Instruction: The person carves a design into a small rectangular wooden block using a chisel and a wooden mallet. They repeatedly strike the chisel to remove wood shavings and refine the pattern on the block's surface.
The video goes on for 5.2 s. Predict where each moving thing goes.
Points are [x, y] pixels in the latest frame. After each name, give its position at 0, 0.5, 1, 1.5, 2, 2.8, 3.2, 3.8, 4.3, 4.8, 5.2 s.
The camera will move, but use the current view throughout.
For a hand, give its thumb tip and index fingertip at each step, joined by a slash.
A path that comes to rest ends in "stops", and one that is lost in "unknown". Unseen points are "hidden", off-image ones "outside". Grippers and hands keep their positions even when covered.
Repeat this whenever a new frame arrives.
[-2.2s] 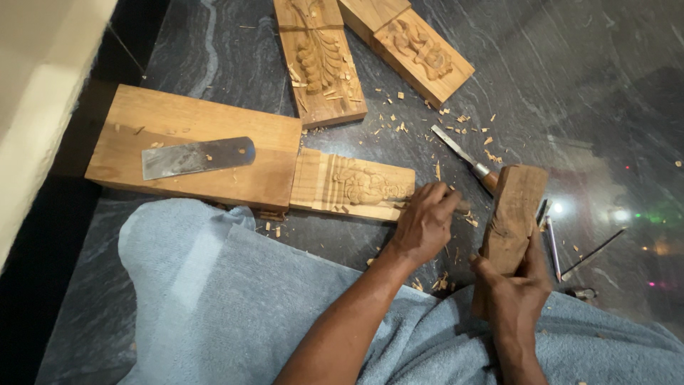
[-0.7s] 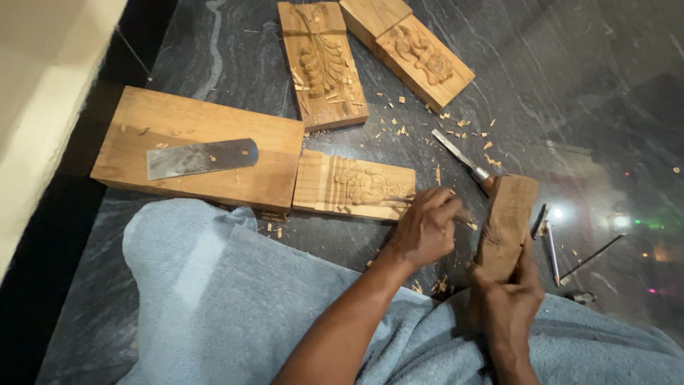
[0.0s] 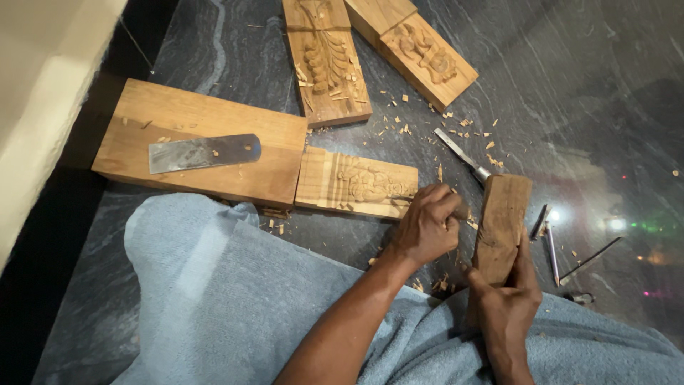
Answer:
left hand: [447, 217]/[453, 211] [448, 214]/[454, 208] [447, 210]/[455, 204] [445, 209]/[451, 199] [445, 212]/[452, 206] [443, 212]/[449, 207] [454, 215]/[466, 206] [446, 209]/[457, 198] [444, 209]/[458, 202] [441, 208]/[450, 203] [443, 211]/[451, 208]
right hand: [472, 271]/[523, 230] [468, 274]/[522, 229] [467, 268]/[519, 226] [466, 267]/[521, 225] [459, 268]/[516, 230] [458, 268]/[516, 229] [469, 263]/[524, 226] [464, 262]/[517, 224] [467, 262]/[517, 224] [461, 267]/[503, 230] [461, 270]/[508, 230]

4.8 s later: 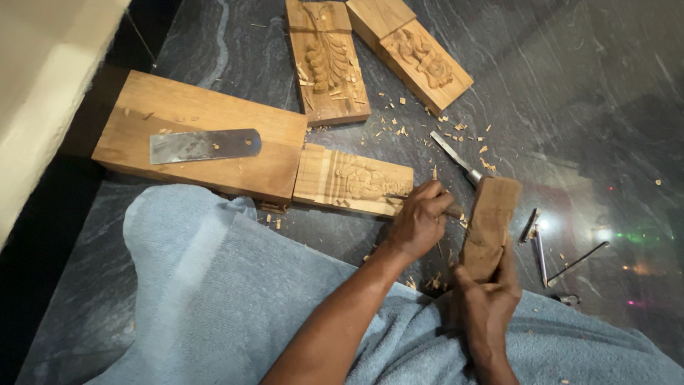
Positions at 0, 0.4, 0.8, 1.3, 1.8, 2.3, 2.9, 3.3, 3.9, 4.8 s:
wooden block mallet: [486, 241] [487, 242] [511, 243] [507, 240] [503, 240] [484, 237] [486, 244] [488, 244] [501, 242] [480, 240]
small dark-handled carving chisel: [423, 203] [423, 203] [449, 226] [429, 207] [428, 206] [428, 204] [428, 205] [427, 205] [438, 207] [426, 201]
left hand: [440, 212]/[449, 207] [442, 215]/[450, 213] [458, 237]/[470, 232] [440, 219]/[459, 201] [441, 214]/[458, 199] [445, 213]/[457, 200] [443, 214]/[451, 211] [442, 213]/[451, 210] [452, 220]/[466, 217] [441, 209]/[452, 208]
right hand: [457, 270]/[499, 236] [458, 274]/[504, 236] [477, 264]/[509, 236] [474, 264]/[500, 239] [468, 262]/[500, 239] [462, 264]/[501, 227] [461, 268]/[480, 239] [460, 267]/[479, 241] [468, 265]/[494, 241] [461, 265]/[505, 229]

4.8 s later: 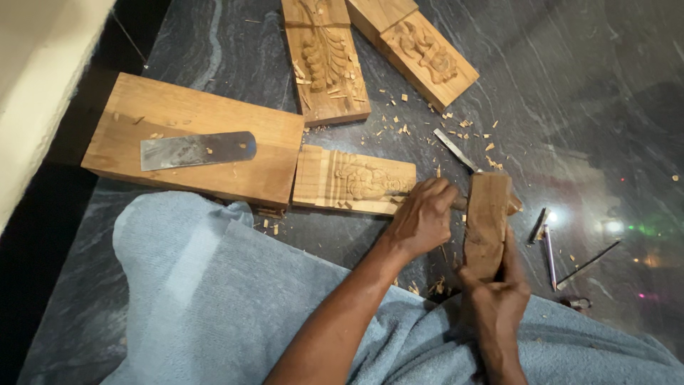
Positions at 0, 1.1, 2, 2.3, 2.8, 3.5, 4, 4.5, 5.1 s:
wooden block mallet: [484, 238] [491, 238] [511, 235] [498, 235] [496, 235] [521, 231] [516, 229] [507, 229] [492, 231]
left hand: [443, 207]/[454, 206] [447, 207]/[460, 190] [448, 206]/[465, 198] [448, 204]/[465, 198] [447, 203]/[463, 195] [454, 213]/[466, 210] [447, 206]/[463, 204] [451, 202]/[459, 200] [444, 198]/[448, 196]
right hand: [465, 265]/[510, 227] [468, 267]/[508, 230] [471, 264]/[523, 230] [470, 263]/[527, 223] [468, 263]/[527, 220] [484, 256]/[527, 225] [480, 257]/[522, 224] [472, 257]/[531, 217] [468, 261]/[525, 216]

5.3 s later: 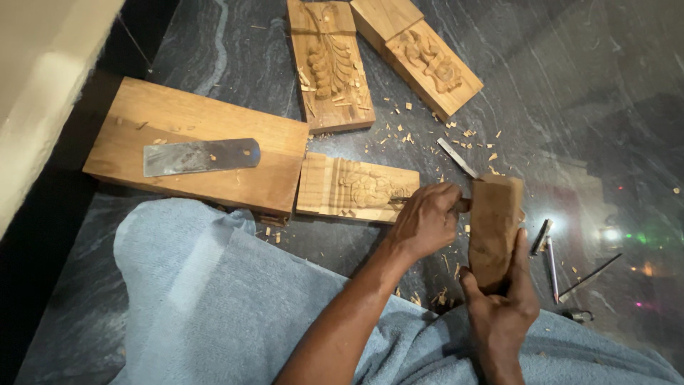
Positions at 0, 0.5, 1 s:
wooden block mallet: [493, 244] [516, 243] [512, 241]
left hand: [445, 209]/[449, 205] [454, 221]/[464, 215] [451, 218]/[463, 216]
right hand: [464, 271]/[525, 229] [479, 268]/[539, 233] [476, 269]/[535, 231]

